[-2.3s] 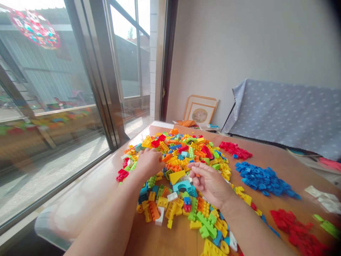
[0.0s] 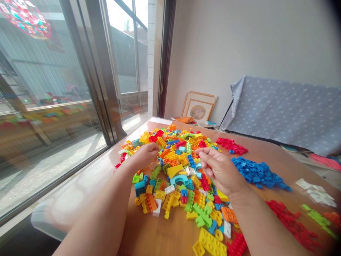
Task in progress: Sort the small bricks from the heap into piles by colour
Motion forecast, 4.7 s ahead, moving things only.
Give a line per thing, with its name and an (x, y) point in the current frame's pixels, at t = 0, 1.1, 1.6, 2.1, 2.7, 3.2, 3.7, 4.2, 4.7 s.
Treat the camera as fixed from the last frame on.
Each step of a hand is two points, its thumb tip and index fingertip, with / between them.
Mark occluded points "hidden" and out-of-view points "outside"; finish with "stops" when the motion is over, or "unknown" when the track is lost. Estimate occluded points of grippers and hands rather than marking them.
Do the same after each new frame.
handful of small orange bricks: hidden (204, 167) (206, 172) (202, 172) (202, 173) hidden hidden hidden outside
left hand: (156, 153)/(158, 154) (144, 143)/(145, 143) (142, 160)/(142, 158) (145, 162)/(143, 160) (155, 148)/(153, 150) (170, 150)/(169, 150) (179, 152)/(180, 151) (175, 149)/(173, 149) (172, 146)/(170, 146)
right hand: (200, 152)/(198, 154) (198, 155)/(195, 155) (197, 158)/(194, 161) (204, 151)/(193, 159) (201, 152)/(193, 160) (182, 169)/(182, 166) (203, 157)/(200, 154) (295, 198)/(292, 195) outside

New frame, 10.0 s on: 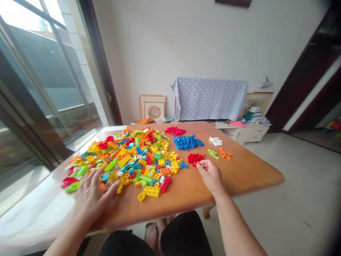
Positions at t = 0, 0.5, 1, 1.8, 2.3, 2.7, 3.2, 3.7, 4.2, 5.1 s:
left hand: (115, 182)/(103, 170) (117, 183)/(107, 167) (115, 182)/(106, 172) (117, 183)/(112, 172) (109, 176)/(104, 169) (107, 172)/(103, 165) (110, 180)/(114, 177) (108, 176)/(110, 176) (114, 175)/(118, 173) (112, 163)/(115, 162)
right hand: (199, 165)/(200, 165) (231, 160)/(231, 159) (211, 159)/(211, 158) (176, 173)/(175, 174) (175, 173)/(175, 174) (175, 174)/(175, 174) (158, 157)/(157, 159) (150, 161)/(149, 163) (151, 158)/(150, 161) (151, 157)/(151, 160)

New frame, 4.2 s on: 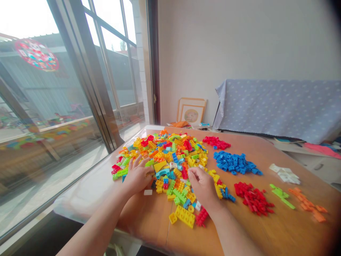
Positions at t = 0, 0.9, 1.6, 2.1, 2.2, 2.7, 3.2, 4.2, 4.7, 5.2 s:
left hand: (149, 175)/(153, 174) (150, 163)/(153, 162) (155, 164)/(156, 162) (172, 166)/(173, 159) (170, 163)/(170, 159) (158, 152)/(157, 152) (165, 160)/(164, 161) (169, 162)/(171, 157) (163, 160)/(166, 153) (170, 167)/(171, 165)
right hand: (191, 173)/(188, 174) (191, 172)/(189, 174) (185, 177)/(182, 180) (187, 175)/(185, 177) (187, 175)/(185, 177) (191, 172)/(188, 174) (191, 172)/(189, 174) (191, 173)/(190, 167) stops

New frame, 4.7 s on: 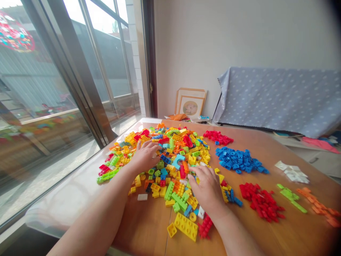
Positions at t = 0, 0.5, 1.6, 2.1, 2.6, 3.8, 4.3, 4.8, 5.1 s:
left hand: (160, 158)/(163, 150) (168, 166)/(169, 164) (162, 166)/(165, 167) (179, 169)/(179, 170) (168, 154)/(170, 152) (162, 160)/(165, 161) (165, 157)/(165, 158) (166, 158)/(164, 159) (171, 154)/(169, 154)
right hand: (191, 175)/(190, 169) (191, 175)/(189, 169) (193, 174)/(190, 169) (188, 176)/(185, 164) (203, 166)/(203, 166) (199, 168)/(200, 169) (201, 167)/(201, 169) (200, 167)/(200, 170) (201, 164)/(197, 169)

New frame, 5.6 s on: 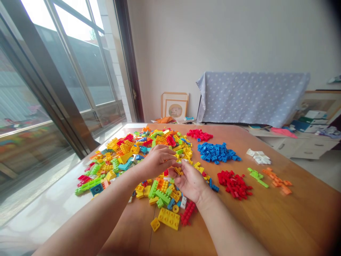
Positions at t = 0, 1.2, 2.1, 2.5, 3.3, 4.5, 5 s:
handful of small yellow bricks: (178, 171) (179, 171) (184, 170) (185, 170) (186, 169) (184, 169) (177, 172)
left hand: (176, 162)/(180, 163) (167, 159)/(168, 160) (150, 174)/(149, 160) (135, 159)/(138, 154) (126, 168)/(129, 165) (115, 200)/(114, 197) (152, 176)/(153, 174)
right hand: (180, 159)/(176, 162) (183, 160)/(177, 163) (181, 162)/(180, 163) (182, 162)/(180, 162) (184, 162)/(181, 162) (192, 156)/(183, 159) (186, 157)/(175, 161)

